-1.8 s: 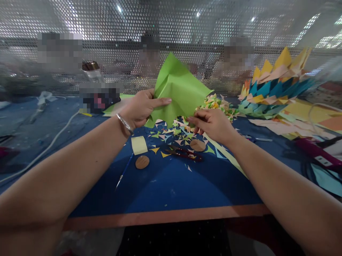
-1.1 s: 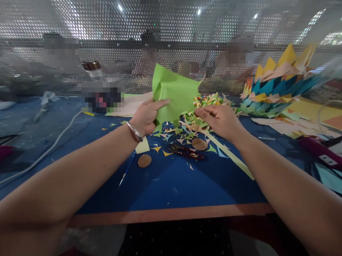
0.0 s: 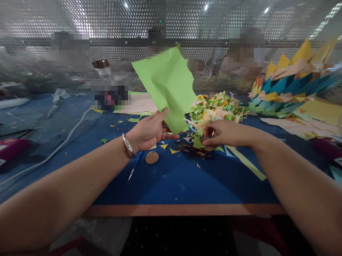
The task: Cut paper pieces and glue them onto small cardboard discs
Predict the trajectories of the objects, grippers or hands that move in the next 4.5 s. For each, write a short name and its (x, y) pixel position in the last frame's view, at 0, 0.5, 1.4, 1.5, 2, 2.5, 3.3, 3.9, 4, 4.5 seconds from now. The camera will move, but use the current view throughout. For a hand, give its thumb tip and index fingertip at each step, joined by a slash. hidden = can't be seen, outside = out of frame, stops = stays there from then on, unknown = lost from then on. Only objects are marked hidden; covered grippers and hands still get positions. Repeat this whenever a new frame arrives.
green paper sheet: (168, 85) (176, 101) (179, 102) (180, 102) (176, 95) (174, 82) (139, 70) (143, 92) (143, 93) (147, 95)
larger brown cardboard disc: (206, 144) (197, 128) (185, 137) (185, 137) (184, 133) (183, 129) (169, 115) (171, 117) (171, 116) (177, 117)
dark red thread snips: (193, 151) (193, 151) (193, 151) (193, 151) (193, 151) (193, 151) (204, 145) (201, 131) (201, 130) (200, 127)
left hand: (172, 109)/(178, 109) (177, 116)/(186, 119) (191, 133)/(194, 130) (192, 138)/(194, 132) (190, 136)/(194, 127) (191, 132)/(192, 124) (178, 116)/(174, 115) (178, 116)/(174, 121) (178, 115)/(174, 119) (182, 116)/(182, 118)
right hand: (202, 144)/(207, 140) (198, 125)/(199, 122) (187, 134)/(188, 131) (187, 134)/(188, 131) (188, 130)/(191, 128) (187, 128)/(194, 129) (195, 142)/(199, 143) (189, 124)/(192, 122) (189, 122)/(190, 123) (189, 116)/(195, 125)

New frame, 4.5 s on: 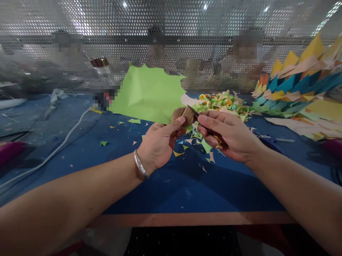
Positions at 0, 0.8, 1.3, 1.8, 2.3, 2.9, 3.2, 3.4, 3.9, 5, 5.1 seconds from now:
green paper sheet: (150, 94) (154, 96) (151, 85) (151, 80) (152, 66) (168, 66) (167, 67) (169, 59) (172, 69) (186, 75) (187, 77)
larger brown cardboard disc: (183, 117) (185, 116) (185, 115) (184, 116) (184, 117) (185, 120) (185, 121) (184, 121) (185, 122) (185, 128) (186, 127)
dark red thread snips: (208, 129) (210, 125) (210, 124) (210, 124) (209, 122) (209, 124) (209, 124) (209, 124) (209, 126) stops
left hand: (188, 116)/(187, 118) (189, 116)/(189, 116) (192, 116)/(189, 120) (190, 116)/(180, 127) (189, 117)/(177, 129) (193, 121)/(188, 121) (192, 122)/(186, 121) (191, 122)/(188, 120) (192, 123)/(186, 120) (193, 129)/(189, 116) (193, 129)/(189, 115)
right hand: (195, 116)/(202, 127) (200, 115)/(207, 125) (200, 116)/(201, 121) (199, 117)/(202, 122) (201, 117)/(203, 122) (199, 122)/(200, 124) (199, 123)/(199, 124) (199, 122)/(200, 125) (200, 123)/(202, 125) (197, 127)/(200, 129) (197, 127)/(200, 130)

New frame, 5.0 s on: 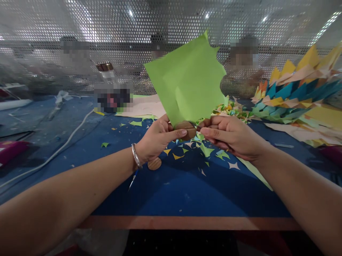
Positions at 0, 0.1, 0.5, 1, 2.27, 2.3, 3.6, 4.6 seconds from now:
green paper sheet: (187, 82) (188, 84) (189, 83) (173, 104) (178, 113) (178, 113) (188, 116) (193, 122)
larger brown cardboard disc: (185, 131) (186, 131) (179, 126) (177, 123) (183, 128) (184, 128) (185, 133) (186, 137)
left hand: (193, 132)/(189, 120) (193, 133)/(189, 119) (186, 128)/(180, 115) (184, 125)/(174, 111) (189, 131)/(180, 115) (189, 131)/(180, 115) (187, 133)/(184, 114) (190, 140)/(188, 121)
right hand: (197, 130)/(199, 133) (197, 130)/(199, 133) (197, 131)/(198, 132) (197, 126)/(204, 134) (198, 127)/(207, 136) (198, 127)/(207, 136) (198, 131)/(203, 136) (196, 138)/(201, 138)

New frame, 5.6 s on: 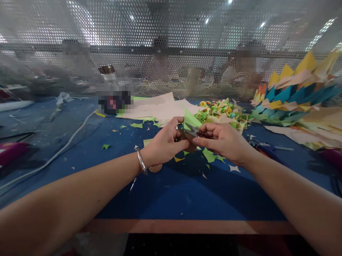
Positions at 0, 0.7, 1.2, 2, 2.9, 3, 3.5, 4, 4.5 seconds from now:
green paper sheet: (192, 119) (185, 111) (188, 113) (187, 113) (188, 111) (190, 110) (208, 102) (216, 113) (216, 113)
larger brown cardboard disc: (186, 140) (186, 129) (183, 128) (186, 132) (187, 133) (188, 135) (181, 132) (188, 136) (187, 130)
dark red thread snips: (200, 134) (202, 127) (202, 132) (203, 131) (206, 126) (206, 127) (218, 118) (200, 132) (201, 128)
left hand: (194, 145)/(193, 125) (190, 130)/(188, 129) (187, 128)/(185, 128) (192, 135)/(191, 136) (195, 137)/(187, 143) (195, 139)/(191, 141) (188, 133)/(189, 134) (196, 141)/(191, 139) (193, 132)/(187, 132)
right hand: (190, 143)/(195, 139) (196, 131)/(200, 138) (199, 129)/(199, 141) (200, 130)/(204, 144) (202, 126)/(205, 140) (202, 126)/(204, 139) (210, 113)/(208, 122) (191, 138)/(195, 140) (196, 131)/(198, 138)

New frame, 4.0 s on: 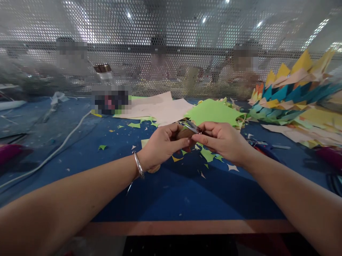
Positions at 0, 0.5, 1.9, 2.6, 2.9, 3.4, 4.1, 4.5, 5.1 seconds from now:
larger brown cardboard disc: (186, 136) (185, 130) (187, 135) (188, 135) (185, 131) (185, 128) (186, 129) stops
dark red thread snips: (198, 132) (200, 128) (201, 129) (206, 124) (201, 127) (202, 129) (202, 129) (202, 130) (205, 130)
left hand: (195, 141)/(189, 140) (191, 132)/(185, 132) (195, 140)/(192, 137) (194, 140)/(189, 138) (192, 134)/(187, 132) (192, 131)/(187, 129) (191, 132)/(186, 131) (191, 132)/(184, 131) (192, 135)/(191, 132)
right hand: (189, 138)/(193, 140) (194, 131)/(196, 138) (191, 136)/(197, 138) (195, 129)/(202, 133) (196, 129)/(200, 137) (197, 132)/(202, 141) (197, 132)/(205, 143) stops

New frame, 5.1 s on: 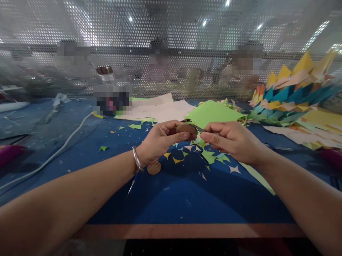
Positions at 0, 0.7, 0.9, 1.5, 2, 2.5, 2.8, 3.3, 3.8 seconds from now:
larger brown cardboard disc: (186, 132) (186, 133) (186, 134) (186, 136) (185, 155) (186, 158) stops
dark red thread snips: (206, 132) (206, 132) (206, 132) (206, 132) (210, 129) (212, 132) (205, 143) stops
small green paper circle: hidden hidden hidden hidden (183, 143) (173, 141) stops
left hand: (193, 137)/(192, 133) (192, 137)/(193, 137) (192, 138)/(193, 138) (192, 140)/(193, 142) (188, 160)/(187, 143) (167, 134)/(167, 134) (161, 129)/(157, 126) (160, 124)/(157, 126) (157, 176)/(155, 165)
right hand: (198, 135)/(207, 145) (198, 136)/(207, 146) (198, 137)/(207, 146) (198, 135)/(208, 145) (198, 134)/(212, 140) (198, 136)/(212, 140) (194, 150)/(210, 150) (194, 149)/(208, 148) (193, 148)/(205, 147)

